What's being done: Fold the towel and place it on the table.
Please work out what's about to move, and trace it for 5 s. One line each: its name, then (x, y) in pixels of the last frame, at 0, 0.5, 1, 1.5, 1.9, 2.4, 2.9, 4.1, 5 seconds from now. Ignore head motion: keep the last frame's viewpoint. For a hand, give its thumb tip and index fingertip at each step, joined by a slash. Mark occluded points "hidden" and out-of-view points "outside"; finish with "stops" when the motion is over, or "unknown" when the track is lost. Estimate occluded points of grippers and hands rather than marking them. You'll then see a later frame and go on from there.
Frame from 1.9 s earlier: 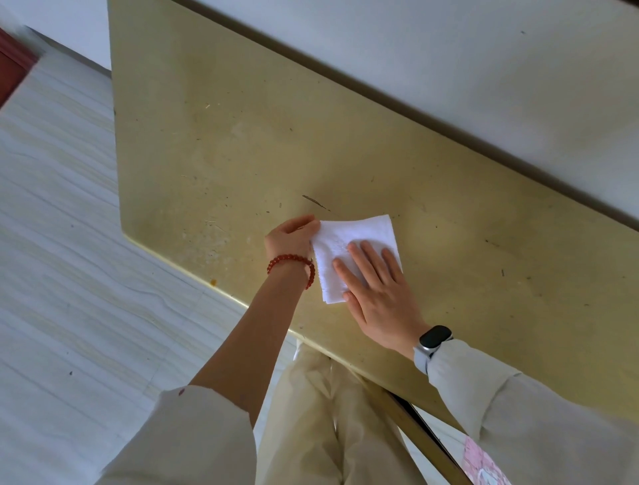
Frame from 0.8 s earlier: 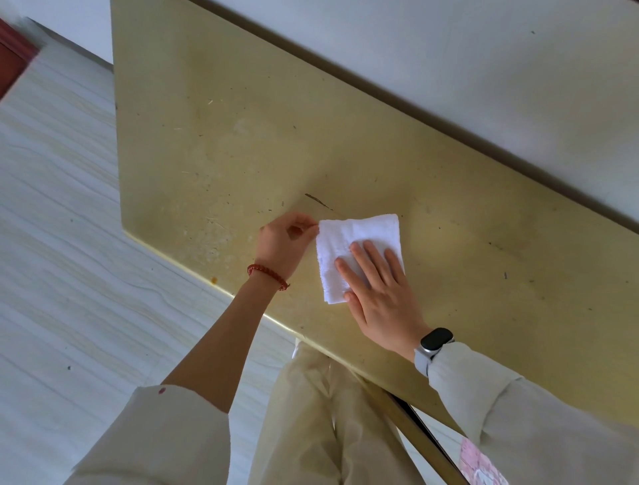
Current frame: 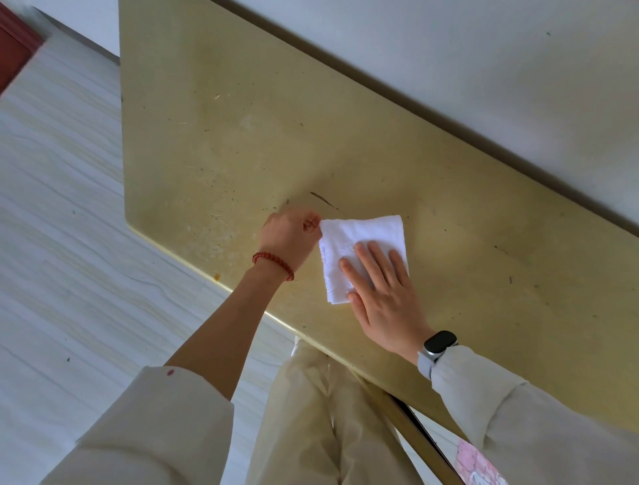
white towel with small label: (363, 257) (364, 257) (362, 257) (365, 256) (360, 256) (369, 253) (374, 262) (115, 452) outside
left hand: (311, 224)/(317, 223) (316, 226)/(324, 220) (306, 221)/(324, 214) (322, 246)/(333, 221) (343, 261)/(325, 225) (335, 261)/(328, 261) (352, 282)/(355, 258) (44, 449)/(97, 374) unknown
right hand: (354, 288)/(346, 258) (352, 288)/(346, 258) (353, 287)/(347, 257) (372, 267)/(364, 236) (359, 257)/(358, 226) (399, 304)/(381, 284) (420, 264)/(417, 269) (100, 408)/(24, 393) unknown

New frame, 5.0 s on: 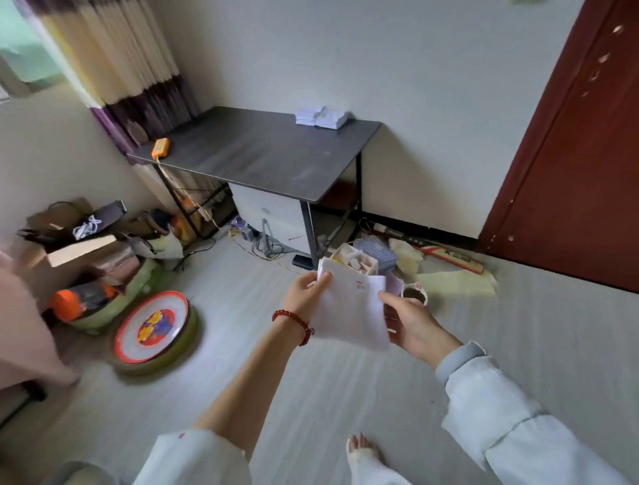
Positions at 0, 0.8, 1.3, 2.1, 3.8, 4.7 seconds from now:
white towel with small label: (351, 305) (219, 152) (277, 116) (327, 111) stops
left hand: (330, 273)/(334, 282) (204, 143)/(205, 149) (270, 106)/(271, 114) (319, 103)/(321, 106) (313, 111)/(317, 122) (320, 103)/(322, 110)
right hand: (375, 296)/(372, 301) (235, 141)/(234, 145) (289, 109)/(290, 114) (337, 103)/(339, 107) (334, 113)/(329, 124) (342, 107)/(342, 117)

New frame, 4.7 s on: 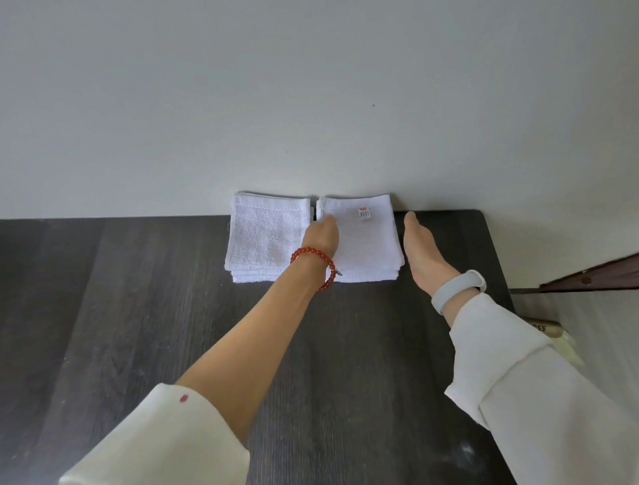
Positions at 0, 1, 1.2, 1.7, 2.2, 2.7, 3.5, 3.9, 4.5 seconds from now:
left hand: (329, 220)/(333, 229) (328, 245)/(337, 252) (334, 261)/(343, 264) (329, 262)/(335, 266) (327, 266)/(327, 251) (336, 272)/(327, 252) (213, 258)/(226, 255) (238, 273)/(263, 284) (220, 265)/(224, 271)
right hand: (410, 218)/(396, 231) (408, 254)/(400, 254) (393, 259)/(392, 247) (397, 273)/(383, 236) (394, 276)/(391, 240) (388, 250)/(391, 225) (401, 254)/(406, 245) (370, 265)/(355, 254) (399, 262)/(395, 265)

